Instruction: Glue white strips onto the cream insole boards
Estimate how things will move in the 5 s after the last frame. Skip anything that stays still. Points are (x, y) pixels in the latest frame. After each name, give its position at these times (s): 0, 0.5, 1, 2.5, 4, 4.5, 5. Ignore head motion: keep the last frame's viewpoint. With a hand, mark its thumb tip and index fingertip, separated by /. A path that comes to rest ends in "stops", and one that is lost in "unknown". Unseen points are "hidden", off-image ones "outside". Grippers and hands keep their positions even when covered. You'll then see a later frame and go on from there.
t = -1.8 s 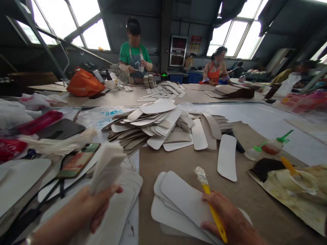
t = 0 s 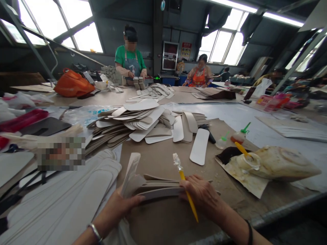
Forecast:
yellow-handled glue brush: (185, 186) (198, 196) (200, 192) (222, 202) (274, 160) (258, 155) (280, 165)
bundle of white strips: (128, 191) (138, 183) (138, 196) (141, 174) hidden hidden hidden
stack of cream insole boards: (162, 189) (168, 189) (171, 192) (179, 192) (175, 188) stops
left hand: (145, 194)/(141, 187) (145, 194)/(145, 187) (144, 200)/(145, 189) (151, 187)/(143, 192) unknown
right hand: (184, 191)/(181, 189) (199, 201)/(193, 202) (192, 199)/(192, 189) (209, 201)/(211, 198) (267, 157)/(264, 158) (252, 155)/(253, 159) (274, 160)/(269, 167)

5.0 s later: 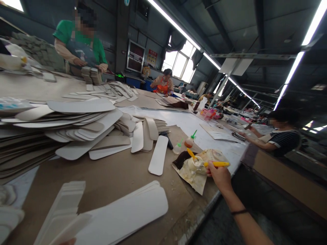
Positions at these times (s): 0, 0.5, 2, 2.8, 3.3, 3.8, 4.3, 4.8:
yellow-handled glue brush: (213, 164) hidden (139, 210) (174, 199) (151, 211) outside outside (158, 214)
bundle of white strips: hidden (51, 242) outside outside outside outside outside outside
white strip: hidden hidden hidden hidden hidden outside outside (142, 241)

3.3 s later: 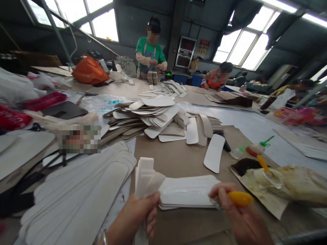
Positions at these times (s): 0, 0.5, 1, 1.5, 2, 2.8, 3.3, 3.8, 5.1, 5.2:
yellow-handled glue brush: (234, 198) (190, 202) (195, 207) (238, 205) (181, 183) (198, 189) (219, 188) (218, 187) (238, 202) (238, 202)
bundle of white strips: (145, 193) (156, 212) (159, 210) (137, 217) (146, 191) (148, 184) (150, 187) (151, 186) hidden hidden
white strip: hidden (171, 195) (176, 193) (220, 217) (198, 205) (190, 195) (187, 194) (186, 193) (186, 196) (185, 196)
left hand: (161, 190)/(159, 203) (172, 208)/(175, 231) (175, 207)/(175, 209) (156, 207)/(152, 228) (160, 186)/(158, 189) (162, 187)/(156, 195) (165, 190)/(159, 199) (166, 190)/(159, 202) unknown
right hand: (221, 191)/(214, 194) (176, 198)/(175, 207) (179, 200)/(179, 203) (214, 195)/(213, 199) (177, 188)/(180, 192) (199, 192)/(200, 195) (217, 188)/(219, 191) (217, 188)/(219, 190) (223, 194)/(223, 203) (222, 194)/(223, 204)

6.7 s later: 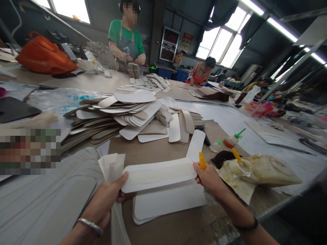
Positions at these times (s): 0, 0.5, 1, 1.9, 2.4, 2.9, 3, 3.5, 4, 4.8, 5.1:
yellow-handled glue brush: (203, 167) (199, 165) (198, 165) (200, 164) (212, 163) (193, 206) (190, 207) (171, 204) (180, 201) (217, 175) (187, 160)
bundle of white strips: (112, 177) (114, 176) (112, 178) (109, 179) (102, 183) (124, 201) (124, 202) (123, 205) (123, 206) (113, 209) (114, 198)
cream insole board: (159, 175) (159, 174) (158, 174) (159, 171) (152, 172) stops
white strip: (159, 175) (159, 174) (158, 175) (159, 171) (152, 172) stops
left hand: (133, 174)/(126, 183) (133, 176)/(124, 186) (132, 176)/(123, 187) (126, 168)/(123, 180) (121, 174)/(119, 185) (138, 205)/(130, 225) (137, 206)/(130, 227) (138, 211)/(133, 229) (138, 213)/(132, 236) (134, 206)/(130, 216) unknown
right hand: (193, 164)/(194, 172) (189, 163)/(192, 170) (188, 163)/(192, 170) (186, 160)/(191, 167) (202, 151)/(197, 158) (187, 195)/(180, 202) (183, 198)/(178, 203) (163, 200)/(166, 202) (172, 197)/(173, 200) (208, 170)/(207, 173) (186, 162)/(186, 165)

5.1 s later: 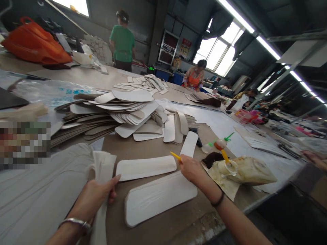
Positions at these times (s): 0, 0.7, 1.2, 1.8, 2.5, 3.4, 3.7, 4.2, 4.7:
yellow-handled glue brush: (179, 159) (179, 153) (196, 163) (198, 171) (199, 173) (202, 176) (202, 178) (197, 170) hidden
bundle of white strips: (105, 194) (107, 174) (101, 174) (102, 182) (102, 184) (102, 189) (103, 183) (103, 178) (102, 178)
cream insole board: (147, 167) (148, 164) (155, 171) (155, 180) (155, 181) (157, 182) (153, 180) (152, 174) (154, 168)
white strip: (147, 167) (148, 164) (155, 171) (155, 180) (155, 182) (157, 182) (153, 180) (152, 174) (154, 168)
right hand: (178, 160)/(178, 163) (173, 158)/(177, 161) (184, 166)/(188, 170) (185, 174)/(190, 180) (187, 175)/(192, 183) (188, 174)/(192, 179) (190, 171)/(189, 175) (187, 166)/(189, 169) unknown

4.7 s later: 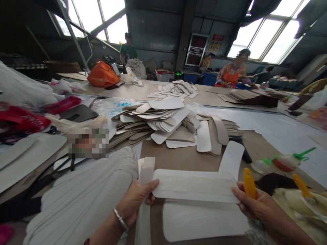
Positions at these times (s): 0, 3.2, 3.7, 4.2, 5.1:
yellow-handled glue brush: hidden hidden outside (183, 212) (228, 214)
bundle of white strips: (146, 184) hidden hidden (154, 212) (157, 206)
cream insole board: (195, 186) hidden (177, 174) stops
white strip: (195, 186) hidden (177, 174) stops
white strip: hidden hidden outside (187, 226) (203, 225)

